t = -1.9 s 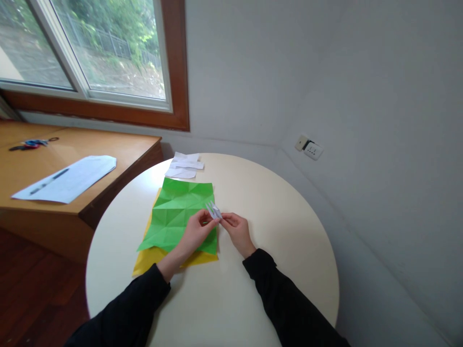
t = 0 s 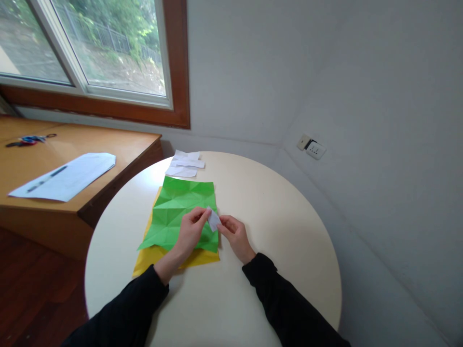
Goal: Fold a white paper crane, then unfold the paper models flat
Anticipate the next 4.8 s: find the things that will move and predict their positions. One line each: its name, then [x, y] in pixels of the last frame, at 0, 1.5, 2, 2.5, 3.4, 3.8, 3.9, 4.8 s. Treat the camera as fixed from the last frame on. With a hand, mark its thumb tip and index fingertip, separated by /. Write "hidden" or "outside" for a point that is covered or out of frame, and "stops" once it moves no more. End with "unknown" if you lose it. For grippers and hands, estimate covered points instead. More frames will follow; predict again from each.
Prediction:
left hand: [212, 211]/[212, 218] [219, 215]/[217, 214] [215, 215]/[211, 218] [214, 213]/[210, 216] [222, 221]/[214, 216] [219, 219]/[212, 222] [220, 219]/[212, 222] [218, 214]/[217, 220]

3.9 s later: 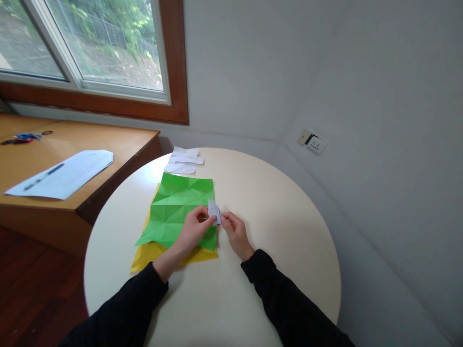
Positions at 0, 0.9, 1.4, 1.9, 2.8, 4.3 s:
left hand: [219, 216]/[211, 219] [217, 211]/[216, 216] [220, 216]/[215, 213] [217, 214]/[211, 210] [219, 217]/[218, 214] [221, 217]/[214, 207]
right hand: [220, 218]/[218, 222] [220, 217]/[218, 216] [219, 219]/[220, 207] [223, 220]/[216, 223] [219, 220]/[225, 210] [223, 217]/[224, 216]

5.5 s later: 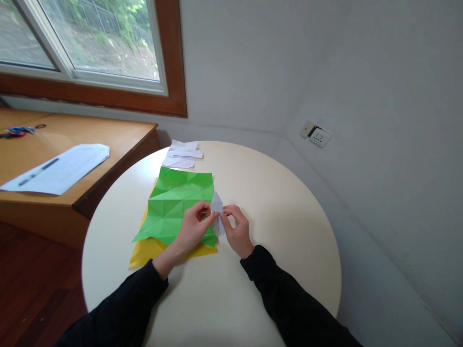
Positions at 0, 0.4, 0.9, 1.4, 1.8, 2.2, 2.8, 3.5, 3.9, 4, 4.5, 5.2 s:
white origami paper: [217, 211] [215, 210] [216, 213] [217, 211] [219, 212] [221, 216] [223, 220] [218, 220] [217, 219] [218, 220] [221, 218] [221, 211]
left hand: [221, 213]/[214, 214] [220, 214]/[215, 214] [216, 210]/[213, 217] [217, 214]/[218, 213] [221, 215]/[219, 216] [221, 217]/[218, 218] [221, 219]/[222, 223] [220, 212]/[217, 217] [218, 211]/[214, 214] [218, 211]/[215, 212] [219, 212]/[215, 210] [217, 213]/[215, 208]
right hand: [222, 214]/[221, 217] [220, 215]/[219, 220] [222, 214]/[219, 218] [224, 212]/[221, 215] [221, 213]/[221, 210] [223, 213]/[221, 214] [227, 214]/[223, 215] [225, 215]/[223, 213] [221, 214]/[219, 211] [222, 213]/[219, 209] [225, 212]/[223, 206] [225, 212]/[223, 211]

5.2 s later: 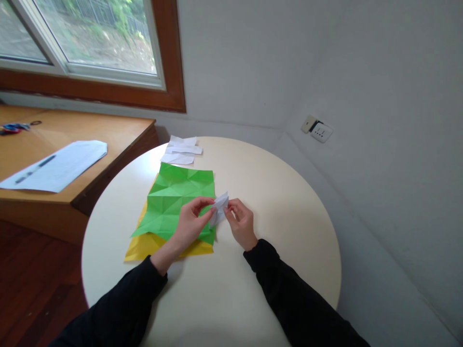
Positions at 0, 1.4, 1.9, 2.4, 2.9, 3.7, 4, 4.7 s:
white origami paper: [221, 207] [220, 207] [218, 206] [223, 203] [221, 206] [214, 199] stops
left hand: [217, 209]/[215, 205] [214, 209]/[214, 213] [217, 209]/[215, 207] [219, 210]/[217, 199] [218, 210]/[212, 214] [213, 202]/[208, 208] stops
right hand: [225, 208]/[223, 208] [230, 208]/[231, 202] [226, 207]/[226, 207] [230, 203]/[229, 204] [225, 205]/[227, 205] [218, 212]/[219, 213] [215, 213]/[218, 214] [210, 219]/[217, 219]

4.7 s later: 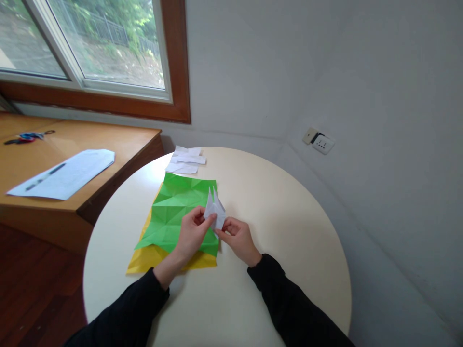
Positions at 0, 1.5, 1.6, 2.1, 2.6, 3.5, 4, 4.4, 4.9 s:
white origami paper: [216, 211] [229, 215] [230, 215] [224, 212] [222, 207] stops
left hand: [218, 214]/[212, 219] [216, 220]/[221, 217] [214, 219]/[219, 215] [207, 211]/[203, 220] [201, 205]/[198, 214] [196, 204]/[194, 213] [196, 203]/[193, 213] [197, 204]/[193, 215] [199, 207]/[199, 207]
right hand: [214, 231]/[220, 231] [229, 221]/[217, 218] [232, 219]/[220, 219] [239, 214]/[228, 211] [241, 213]/[233, 218] [242, 212]/[232, 216] [242, 213]/[232, 211] [243, 212]/[234, 216] [243, 212]/[234, 219]

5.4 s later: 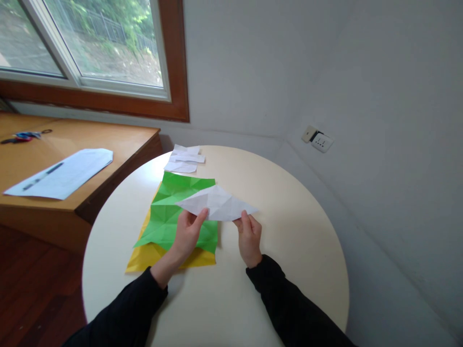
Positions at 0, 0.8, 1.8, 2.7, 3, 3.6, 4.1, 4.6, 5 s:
left hand: [208, 208]/[208, 204] [210, 208]/[209, 206] [209, 207]/[205, 204] [206, 205]/[199, 200] [202, 204]/[199, 200] [199, 202]/[196, 200] [195, 201]/[193, 194] [189, 199]/[191, 191] [188, 199]/[190, 208]
right hand: [243, 211]/[234, 217] [235, 214]/[235, 207] [235, 212]/[237, 206] [235, 210]/[239, 201] [235, 210]/[239, 200] [235, 211]/[240, 199] [235, 211]/[240, 200] [235, 211]/[240, 200] [242, 209]/[236, 209]

